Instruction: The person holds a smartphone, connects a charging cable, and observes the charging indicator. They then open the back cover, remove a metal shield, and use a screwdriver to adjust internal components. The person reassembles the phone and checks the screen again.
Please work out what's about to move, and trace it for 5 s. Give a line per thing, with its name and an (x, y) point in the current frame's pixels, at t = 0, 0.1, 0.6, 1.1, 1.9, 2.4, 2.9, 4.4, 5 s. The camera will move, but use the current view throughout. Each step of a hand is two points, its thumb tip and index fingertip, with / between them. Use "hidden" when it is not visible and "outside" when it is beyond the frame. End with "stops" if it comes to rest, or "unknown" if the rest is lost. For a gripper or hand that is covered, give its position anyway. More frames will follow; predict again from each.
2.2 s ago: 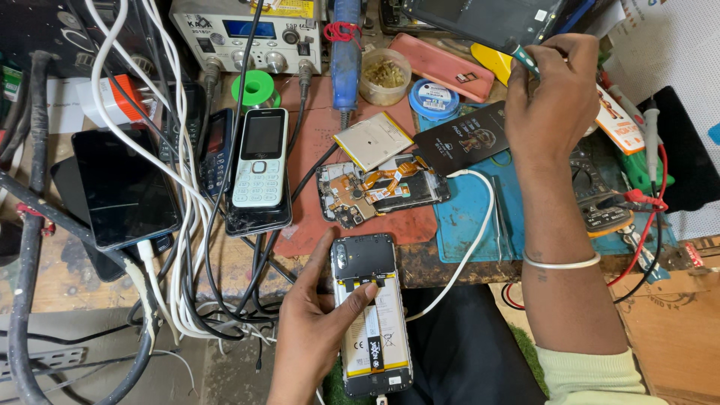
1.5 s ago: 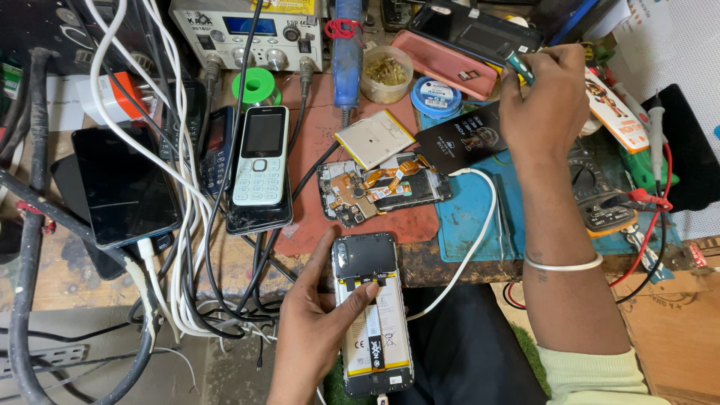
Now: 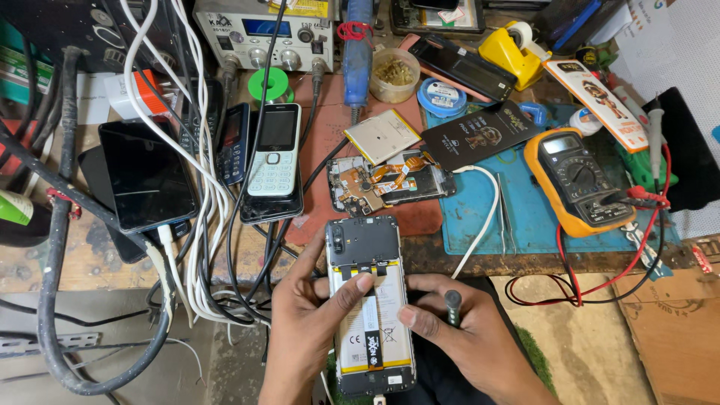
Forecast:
backless smartphone: (370, 306) (369, 302) (361, 298) (371, 275) (389, 279) (384, 277) (385, 278) (393, 273) (392, 273)
green precision screwdriver: (453, 312) (456, 308) (440, 296) (471, 284) (478, 271) (471, 264) stops
white charging cable: (470, 252) (472, 251) (475, 256) (475, 252) (489, 234) (481, 230) stops
left hand: (362, 284)/(333, 233) (349, 271)/(355, 244) (316, 275)/(381, 260) (381, 278)/(363, 252) (408, 285)/(380, 244) (403, 282)/(376, 240) (406, 302)/(375, 232) stops
right hand: (407, 313)/(397, 288) (407, 307)/(395, 282) (391, 299)/(385, 271) (428, 279)/(411, 267) (432, 285)/(425, 279) (426, 279)/(420, 274) (427, 277)/(423, 275) (433, 277)/(431, 276) (432, 277)/(431, 277)

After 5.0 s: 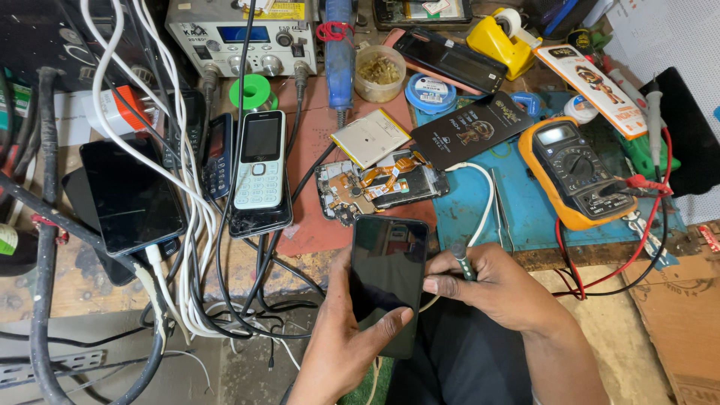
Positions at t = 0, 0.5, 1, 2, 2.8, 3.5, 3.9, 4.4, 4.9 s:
backless smartphone: (387, 286) (387, 285) (385, 284) (350, 307) (334, 277) (351, 264) stops
green precision screwdriver: (467, 268) (468, 268) (466, 268) (443, 315) (492, 253) (556, 228) stops
white charging cable: (476, 236) (476, 238) (474, 237) (462, 262) (441, 285) (460, 258) (463, 255) stops
left hand: (406, 314)/(367, 243) (407, 315)/(368, 243) (404, 313)/(362, 241) (308, 270)/(334, 252) (235, 282)/(310, 250) (252, 272)/(332, 246) (257, 272)/(330, 241) stops
right hand: (429, 286)/(429, 285) (429, 286)/(428, 283) (429, 284)/(426, 283) (394, 327)/(390, 318) (480, 242)/(466, 239) (576, 210)/(551, 210) (574, 206)/(550, 213) (570, 208)/(549, 212) (566, 207)/(548, 211)

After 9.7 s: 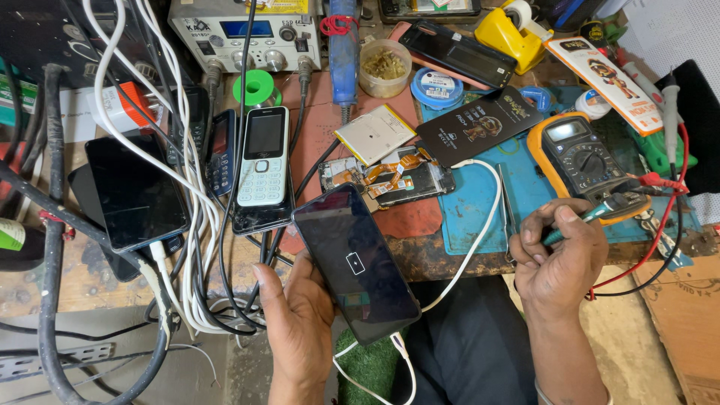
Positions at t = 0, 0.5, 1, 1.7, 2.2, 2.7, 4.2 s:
backless smartphone: (357, 264) (357, 264) (356, 264) (356, 265) (344, 274) (286, 309) (304, 260)
green precision screwdriver: (560, 233) (561, 233) (561, 234) (560, 233) (558, 233) (555, 233) (577, 223)
left hand: (254, 271)/(332, 241) (255, 266)/(329, 240) (255, 266)/(330, 241) (254, 269)/(333, 242) (247, 269)/(331, 234) (233, 285)/(320, 229) (257, 263)/(312, 219)

